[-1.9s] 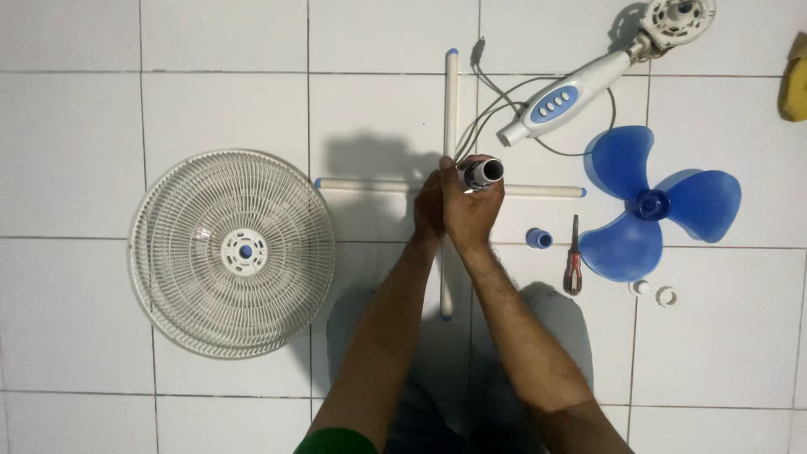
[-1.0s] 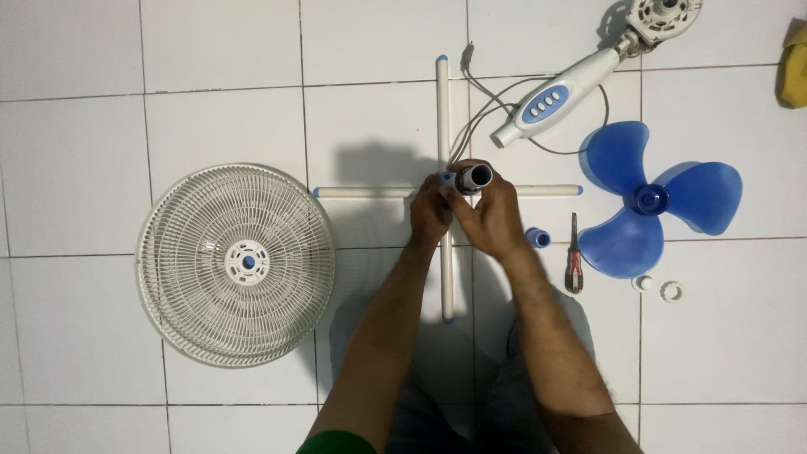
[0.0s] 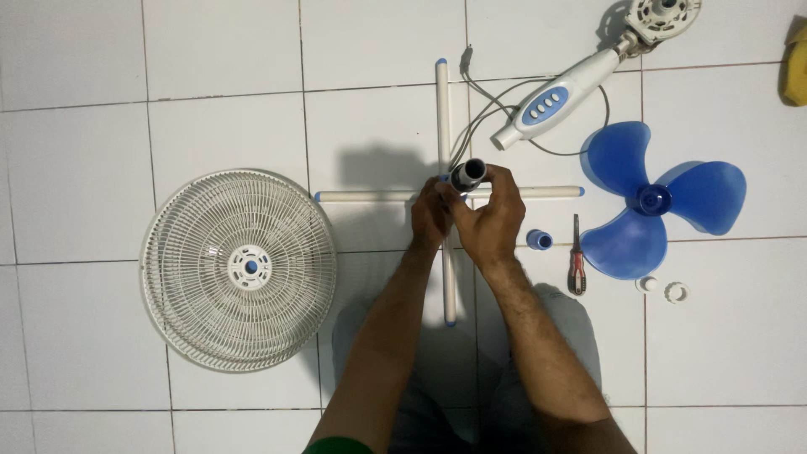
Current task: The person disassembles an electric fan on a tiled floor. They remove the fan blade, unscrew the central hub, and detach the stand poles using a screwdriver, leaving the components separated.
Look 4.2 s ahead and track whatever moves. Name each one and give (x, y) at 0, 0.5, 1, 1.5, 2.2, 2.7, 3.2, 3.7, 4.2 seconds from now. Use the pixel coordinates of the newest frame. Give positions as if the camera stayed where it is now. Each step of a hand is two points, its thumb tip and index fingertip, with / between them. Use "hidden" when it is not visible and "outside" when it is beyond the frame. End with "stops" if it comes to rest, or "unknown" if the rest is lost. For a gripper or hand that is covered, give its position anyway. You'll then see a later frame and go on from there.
right hand: (444, 186)/(472, 176) (445, 195)/(449, 165) (432, 189)/(441, 183) (441, 180)/(455, 166) (438, 179)/(468, 166) (444, 194)/(445, 176) (439, 183)/(449, 176) (436, 175)/(456, 163) (443, 190)/(470, 148)

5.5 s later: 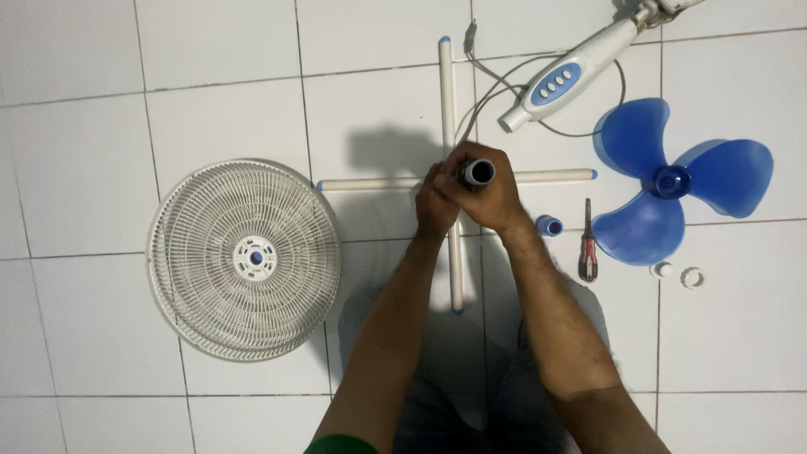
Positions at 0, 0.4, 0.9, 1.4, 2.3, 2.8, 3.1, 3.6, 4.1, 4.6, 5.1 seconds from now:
thin white inner pole: (480, 172) (477, 170) (492, 167) (482, 173) (505, 178) (468, 170) (501, 175) (482, 187) (485, 185) (480, 181) (470, 166)
right hand: (438, 180)/(448, 175) (436, 159)/(459, 163) (451, 172)/(485, 151) (444, 164)/(452, 170) (451, 173)/(460, 172) (439, 164)/(449, 166) (446, 181)/(456, 175) (445, 161)/(455, 168) (447, 175)/(482, 155) (437, 189)/(448, 183) (428, 167)/(460, 160)

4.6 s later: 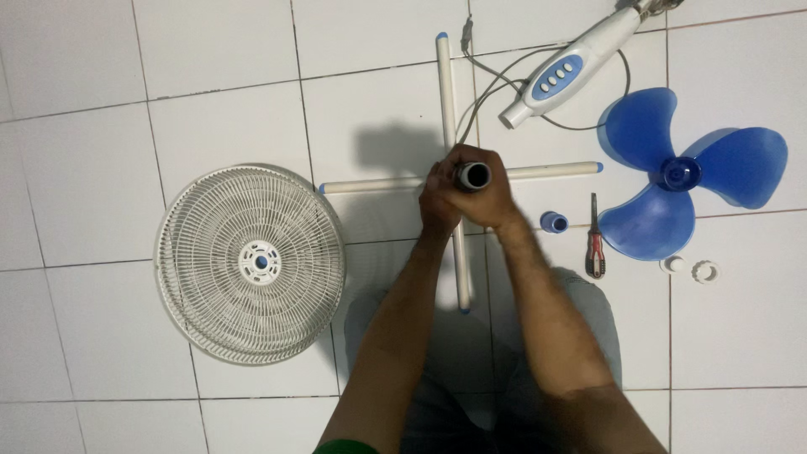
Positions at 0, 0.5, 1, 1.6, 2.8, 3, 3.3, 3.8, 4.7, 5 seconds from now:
thick white pole with black collar: (465, 177) (460, 174) (469, 173) (455, 188) (461, 190) (471, 192) (500, 167) (504, 226) (490, 300) (490, 306)
thin white inner pole: (477, 175) (466, 162) (485, 172) (463, 193) (476, 196) (498, 200) (561, 133) (529, 135) (520, 214) (524, 215)
left hand: (464, 177)/(459, 167) (455, 178)/(459, 173) (465, 177)/(446, 160) (461, 186)/(451, 173) (452, 182)/(443, 165) (461, 186)/(444, 167) (461, 190)/(442, 165) (465, 203)/(474, 195) (517, 290)/(504, 290) (518, 286)/(509, 300)
right hand: (434, 185)/(445, 179) (423, 163)/(455, 155) (439, 171)/(469, 138) (423, 195)/(438, 185) (438, 180)/(450, 172) (439, 186)/(449, 181) (468, 174)/(478, 166) (485, 234)/(482, 243) (515, 210)/(516, 230) (529, 213)/(520, 197)

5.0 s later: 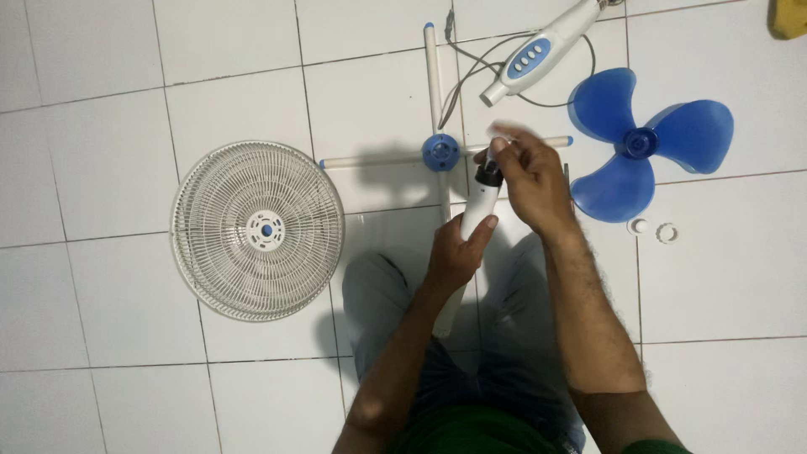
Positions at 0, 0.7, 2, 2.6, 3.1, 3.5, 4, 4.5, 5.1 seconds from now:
thick white pole with black collar: (469, 240) (476, 247) (394, 184) (394, 185) (311, 156) (233, 162) (345, 108) (334, 47) (339, 61)
thin white inner pole: (496, 149) hidden hidden hidden (468, 246) (547, 233) (447, 91) (357, 56) (357, 61)
left hand: (493, 218)/(487, 235) (504, 204)/(497, 239) (339, 144)/(380, 153) (387, 173)/(406, 161) (251, 147)/(325, 132) (160, 158)/(217, 132) (333, 94)/(340, 82) (339, 31)/(318, 12) (345, 43)/(318, 32)
right hand: (498, 145)/(492, 134) (507, 125)/(508, 132) (471, 249)/(474, 221) (506, 216)/(467, 213) (496, 238)/(482, 253) (597, 260)/(581, 274) (452, 160)/(449, 151) (360, 83)/(365, 82) (359, 92)/(371, 93)

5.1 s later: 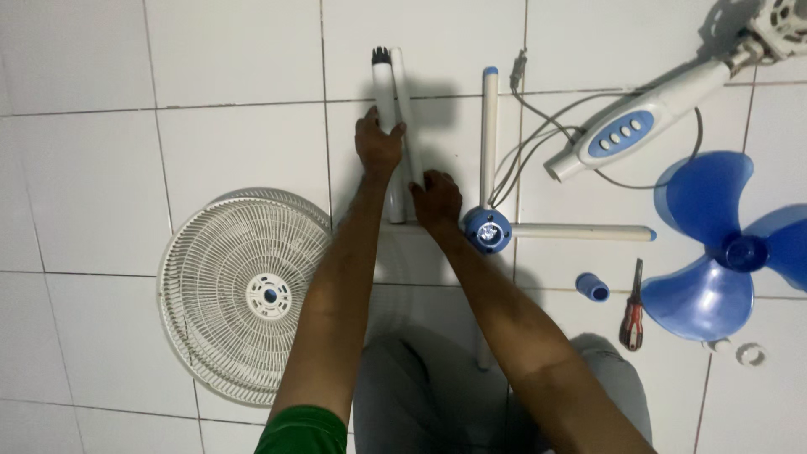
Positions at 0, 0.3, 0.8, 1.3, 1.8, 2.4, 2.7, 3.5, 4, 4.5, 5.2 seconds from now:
thick white pole with black collar: (390, 136) (391, 135) (426, 203) stops
thin white inner pole: (407, 126) (426, 150) stops
red-handled screwdriver: (632, 320) (632, 320) (647, 338) (644, 331) (569, 327) (579, 359) (536, 374) (560, 365) (570, 384) (561, 365) (622, 378)
metal screwdriver shaft: (638, 275) (638, 275) (658, 309) (672, 303) (611, 318) (686, 356) (668, 375) (619, 426) (611, 439) (640, 380) (713, 390)
left hand: (402, 128)/(372, 111) (405, 143)/(380, 124) (533, 281)/(510, 241) (544, 310)/(527, 282) (611, 383)/(604, 369) (622, 445)/(611, 424) outside/(570, 432) outside/(588, 438) outside/(603, 450) (604, 447)/(594, 414) (535, 319)/(526, 296)
right hand: (411, 186)/(425, 187) (428, 209)/(436, 196) (646, 363)/(655, 366) (654, 369)/(662, 364) (629, 401)/(625, 377) (686, 416)/(660, 410) outside outside outside (606, 430)/(608, 402) (689, 419)/(668, 412)

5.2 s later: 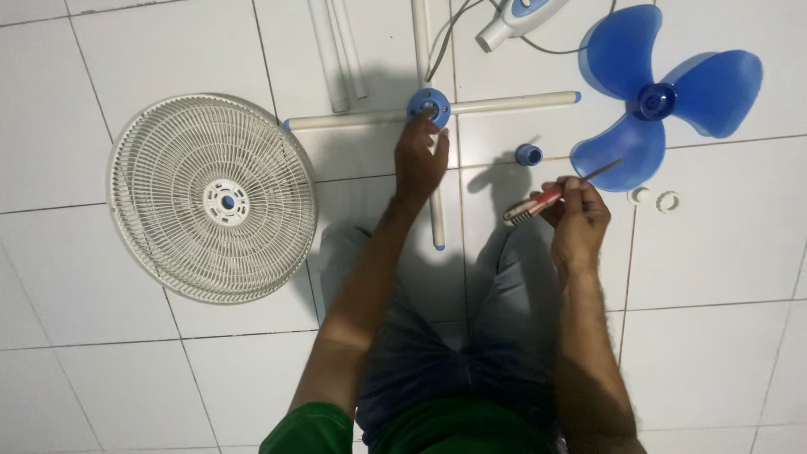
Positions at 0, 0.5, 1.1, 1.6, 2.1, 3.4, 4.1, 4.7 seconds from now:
red-handled screwdriver: (540, 202) (540, 208) (545, 190) (540, 185) (512, 164) (447, 160) (437, 154) (426, 137)
metal screwdriver shaft: (601, 170) (599, 175) (608, 157) (597, 145) (507, 120) (418, 146) (419, 145) (410, 141)
gray power cord: (455, 19) outside outside outside (487, 0) stops
left hand: (447, 131)/(435, 108) (438, 68)/(432, 63) outside outside (455, 146)/(448, 129) (439, 146)/(450, 150) (432, 142)/(443, 142) (413, 158)/(405, 152)
right hand: (574, 181)/(560, 183) (572, 188)/(558, 190) (578, 169)/(563, 172) (570, 163)/(556, 163) (509, 168)/(505, 143) (437, 168)/(440, 154) (423, 159)/(424, 147) (422, 143)/(426, 137)

